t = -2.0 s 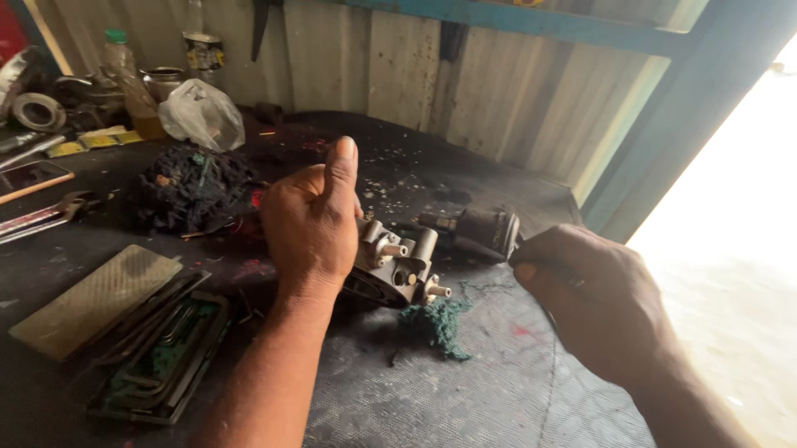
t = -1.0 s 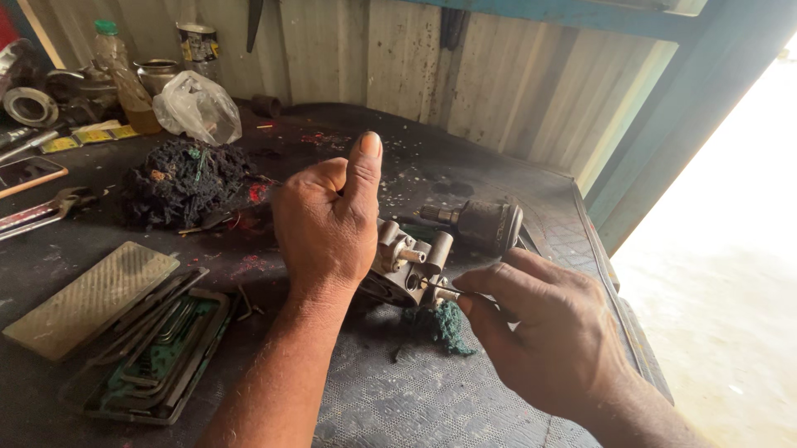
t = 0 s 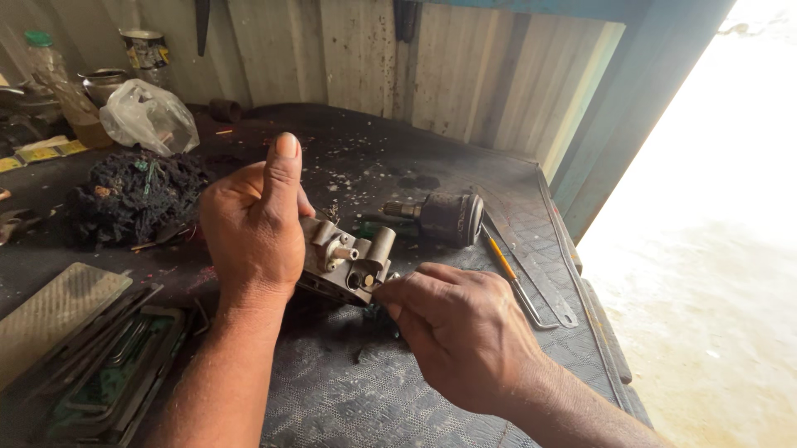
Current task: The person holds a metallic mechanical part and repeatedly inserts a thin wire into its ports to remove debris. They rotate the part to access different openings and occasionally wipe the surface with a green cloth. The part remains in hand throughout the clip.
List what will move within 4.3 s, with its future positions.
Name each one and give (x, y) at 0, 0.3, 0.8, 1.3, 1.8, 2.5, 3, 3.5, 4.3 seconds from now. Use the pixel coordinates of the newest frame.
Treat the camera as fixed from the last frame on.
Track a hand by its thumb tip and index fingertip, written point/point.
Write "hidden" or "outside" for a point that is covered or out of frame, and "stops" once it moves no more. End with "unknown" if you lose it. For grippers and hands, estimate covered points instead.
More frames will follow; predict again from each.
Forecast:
thin bent wire: (367, 292) (383, 287) (371, 289) (369, 290) hidden hidden (368, 282) (372, 279) (377, 275)
left hand: (288, 139)/(305, 212) (300, 140)/(310, 209) (315, 141)/(318, 216) (314, 139)/(317, 216) (308, 138)/(317, 211) (312, 136)/(313, 214) (306, 138)/(313, 213) (304, 139)/(311, 215) (232, 149)/(266, 214)
right hand: (396, 307)/(383, 297) (395, 294)/(389, 274) (389, 297)/(381, 285) (399, 290)/(381, 289) (407, 310)/(374, 296) (398, 295)/(376, 289) (399, 281)/(383, 276) (395, 286)/(377, 282) (399, 285)/(394, 272)

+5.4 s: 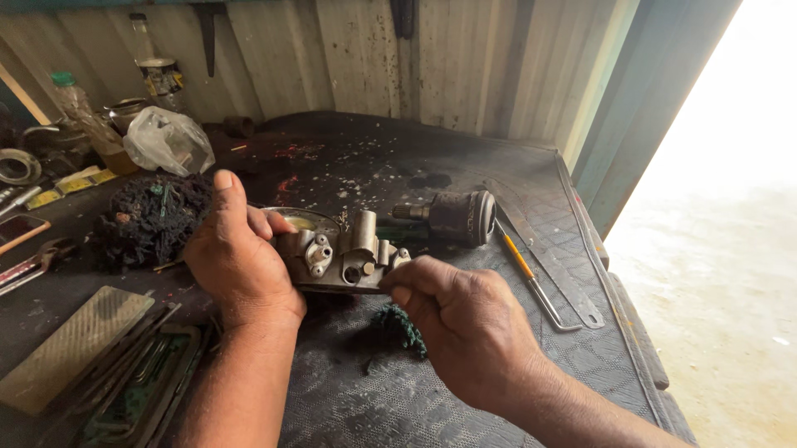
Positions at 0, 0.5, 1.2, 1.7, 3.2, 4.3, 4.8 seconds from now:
grey metal housing with ports: (339, 259) (331, 263) (323, 259) (329, 260) (358, 259) (374, 260) (362, 300)
thin bent wire: (374, 287) (362, 296) (361, 287) (367, 291) (407, 268) (425, 256) (407, 262)
left hand: (220, 173)/(250, 223) (220, 171)/(253, 228) (211, 171)/(245, 227) (216, 168)/(248, 225) (253, 153)/(290, 216) (372, 210)/(333, 253) (406, 255)/(380, 263)
right hand: (395, 289)/(390, 285) (390, 300)/(381, 296) (384, 295)/(382, 288) (386, 292)/(381, 286) (426, 267)/(427, 261) (434, 243)/(435, 219) (410, 270)/(417, 247)

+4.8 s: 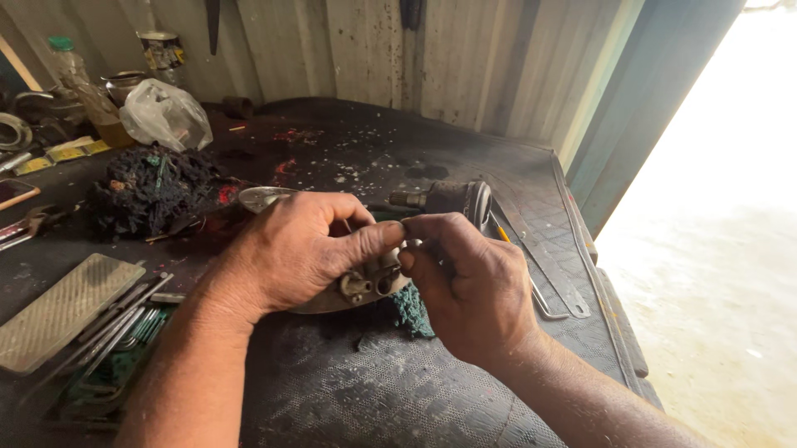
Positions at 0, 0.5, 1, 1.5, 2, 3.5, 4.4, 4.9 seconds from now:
grey metal housing with ports: (355, 280) (336, 292) (324, 308) (320, 279) (312, 274) (303, 252) (291, 253) (299, 253)
thin bent wire: (402, 244) hidden hidden hidden (395, 261) (353, 272) stops
left hand: (402, 236)/(375, 246) (345, 210)/(347, 243) (382, 238)/(379, 241) (300, 179)/(306, 188) (283, 168)/(300, 207) (248, 158)/(282, 186) (235, 153)/(273, 184) (243, 151)/(280, 182)
right hand: (404, 252)/(413, 230) (394, 266)/(395, 244) (372, 305)/(373, 289) (398, 264)/(404, 241) (429, 250)/(423, 223) (375, 308)/(364, 285) (377, 289)/(376, 275) (382, 294)/(377, 288)

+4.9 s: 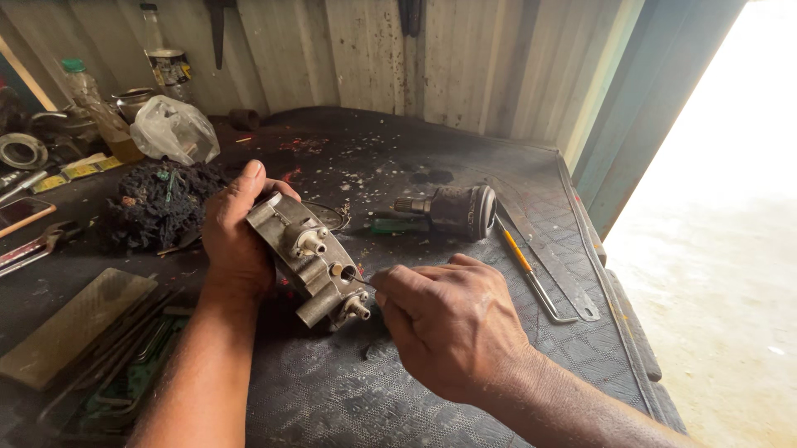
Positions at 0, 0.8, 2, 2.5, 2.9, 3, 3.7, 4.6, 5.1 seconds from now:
grey metal housing with ports: (306, 261) (327, 261) (352, 253) (354, 251) (360, 253) (361, 252) (322, 259) (318, 258) (316, 257)
thin bent wire: (365, 283) (378, 283) hidden hidden hidden hidden (391, 277) (367, 281) (371, 273)
left hand: (249, 163)/(286, 192) (276, 161)/(311, 200) (300, 154)/(325, 188) (298, 154)/(325, 187) (309, 153)/(335, 188) (308, 155)/(329, 190) (267, 168)/(301, 196) stops
right hand: (389, 301)/(384, 296) (394, 283)/(377, 279) unknown

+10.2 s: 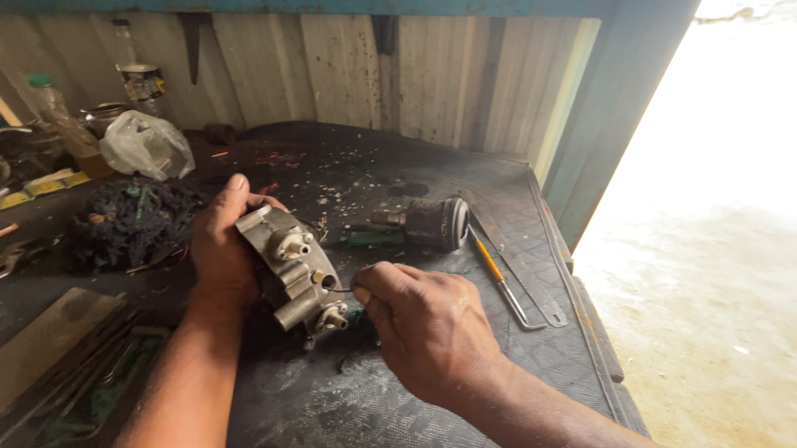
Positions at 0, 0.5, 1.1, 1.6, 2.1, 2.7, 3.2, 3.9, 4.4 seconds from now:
grey metal housing with ports: (289, 270) (317, 267) (324, 271) (290, 276) (279, 274) (275, 273) (285, 271) (299, 271) (296, 273)
thin bent wire: (342, 290) (358, 287) (374, 283) hidden hidden (402, 276) hidden hidden (353, 292)
left hand: (234, 179)/(274, 209) (264, 174)/(290, 205) (277, 176)/(304, 207) (236, 178)/(278, 211) (225, 180)/(267, 213) (220, 181)/(262, 210) (227, 181)/(267, 210) (241, 179)/(279, 208) (242, 178)/(279, 209)
right hand: (364, 292)/(365, 287) (391, 271)/(393, 270) (388, 286)/(384, 290) (408, 251)/(394, 262) (425, 251)/(402, 231) (417, 247)/(401, 246) (430, 279)/(437, 282) (410, 275)/(406, 257) (379, 303)/(377, 295)

